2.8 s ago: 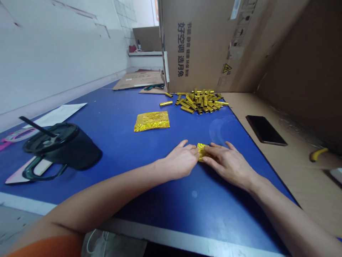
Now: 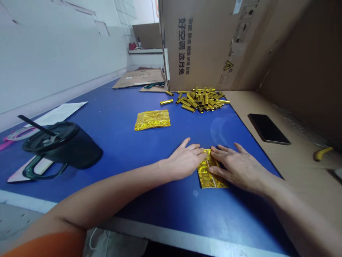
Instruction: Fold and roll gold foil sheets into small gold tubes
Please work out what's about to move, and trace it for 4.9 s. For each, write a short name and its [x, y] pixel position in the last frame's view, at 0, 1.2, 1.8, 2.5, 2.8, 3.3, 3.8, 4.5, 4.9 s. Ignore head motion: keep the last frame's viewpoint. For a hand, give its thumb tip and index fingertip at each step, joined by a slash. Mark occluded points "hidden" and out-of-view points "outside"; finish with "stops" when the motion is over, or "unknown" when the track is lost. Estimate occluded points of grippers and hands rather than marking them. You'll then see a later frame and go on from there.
gold foil sheet: [211, 169] [208, 165] [208, 165] [208, 164] [208, 164] [206, 165] [207, 160] stops
left hand: [199, 160]/[206, 157] [201, 173]/[208, 152] [202, 174]/[208, 155] [193, 181]/[200, 158] [194, 179]/[200, 159] [198, 176]/[199, 160] [197, 174]/[199, 154] [197, 173]/[203, 153] [200, 182]/[199, 159]
right hand: [211, 167]/[209, 153] [218, 166]/[214, 158] [214, 156]/[209, 143] [214, 167]/[214, 167] [216, 168]/[213, 166] [206, 167]/[200, 152] [215, 160]/[210, 153] [231, 164]/[214, 153] [220, 162]/[209, 154]

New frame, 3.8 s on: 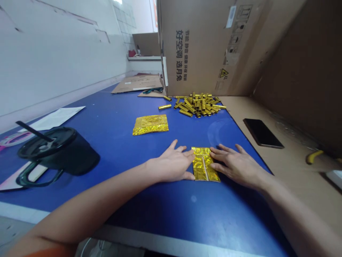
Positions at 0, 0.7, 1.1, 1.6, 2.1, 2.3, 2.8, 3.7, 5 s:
gold foil sheet: [205, 164] [205, 162] [204, 162] [202, 157] [203, 156] [203, 156] [202, 156] [206, 158] [207, 159]
left hand: [195, 179]/[197, 158] [195, 178]/[201, 158] [198, 187]/[196, 163] [198, 176]/[195, 165] [197, 161]/[193, 161] [196, 162]/[194, 158] [196, 164]/[198, 161] [203, 175]/[208, 168] [202, 179]/[212, 172]
right hand: [212, 164]/[208, 158] [228, 169]/[211, 157] [217, 166]/[206, 158] [215, 166]/[213, 170] [211, 158]/[217, 167] [211, 159]/[218, 166] [212, 158]/[217, 164] [216, 154]/[221, 160] [220, 156]/[221, 160]

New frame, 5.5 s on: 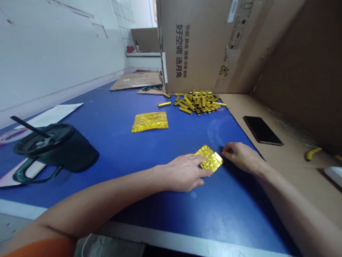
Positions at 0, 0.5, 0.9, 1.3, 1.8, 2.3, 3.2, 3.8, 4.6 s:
left hand: [204, 183]/[212, 174] [205, 185]/[212, 174] [204, 194]/[212, 173] [208, 205]/[213, 175] [208, 207]/[213, 176] [216, 212]/[215, 175] [225, 217]/[219, 179] [224, 218]/[221, 177] [235, 242]/[223, 179]
right hand: [224, 153]/[224, 156] [211, 153]/[215, 139] unknown

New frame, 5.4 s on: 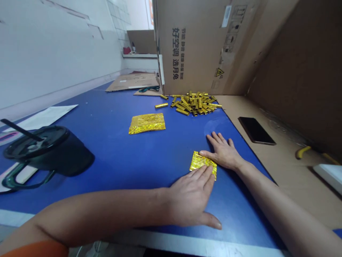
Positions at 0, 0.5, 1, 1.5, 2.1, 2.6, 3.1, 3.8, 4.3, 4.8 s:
left hand: [226, 232]/[217, 176] [215, 213]/[215, 179] [217, 215]/[217, 178] [211, 210]/[208, 179] [215, 220]/[213, 179] [216, 223]/[214, 180] [201, 214]/[199, 170] [210, 212]/[206, 173] [210, 210]/[207, 173] [210, 207]/[206, 173]

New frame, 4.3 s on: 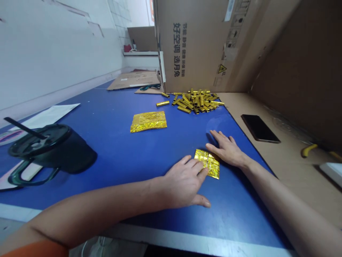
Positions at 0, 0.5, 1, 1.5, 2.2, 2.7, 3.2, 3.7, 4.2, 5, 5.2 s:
gold foil sheet: [207, 163] [207, 163] [196, 152] [196, 152] [195, 152] [195, 151] [191, 151] stops
left hand: [212, 208]/[209, 171] [212, 205]/[207, 171] [193, 167]/[196, 161] [189, 161]/[196, 162] [197, 178]/[197, 161] [197, 178]/[199, 162] [198, 180]/[196, 166] [192, 191]/[195, 163] [188, 156]/[187, 154] [187, 156]/[189, 149] [187, 155]/[189, 146]
right hand: [206, 147]/[209, 132] [211, 145]/[211, 135] [206, 160]/[201, 160] [207, 161]/[202, 162] [204, 160]/[199, 161] [204, 160]/[197, 163] [195, 164]/[189, 147] [195, 163]/[189, 148] stops

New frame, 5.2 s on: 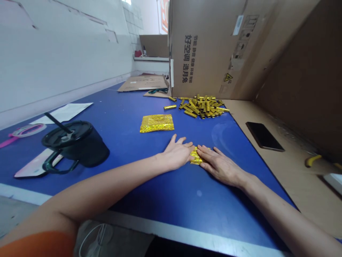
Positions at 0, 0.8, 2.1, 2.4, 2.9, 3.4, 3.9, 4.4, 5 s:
gold foil sheet: [196, 156] [197, 154] [203, 155] stops
left hand: [193, 157]/[195, 149] [205, 181]/[204, 163] [202, 173]/[203, 165] [202, 166]/[204, 163] [202, 165]/[205, 164] [199, 159]/[206, 162] [198, 157]/[198, 160] [195, 157]/[198, 158] [194, 156]/[198, 158]

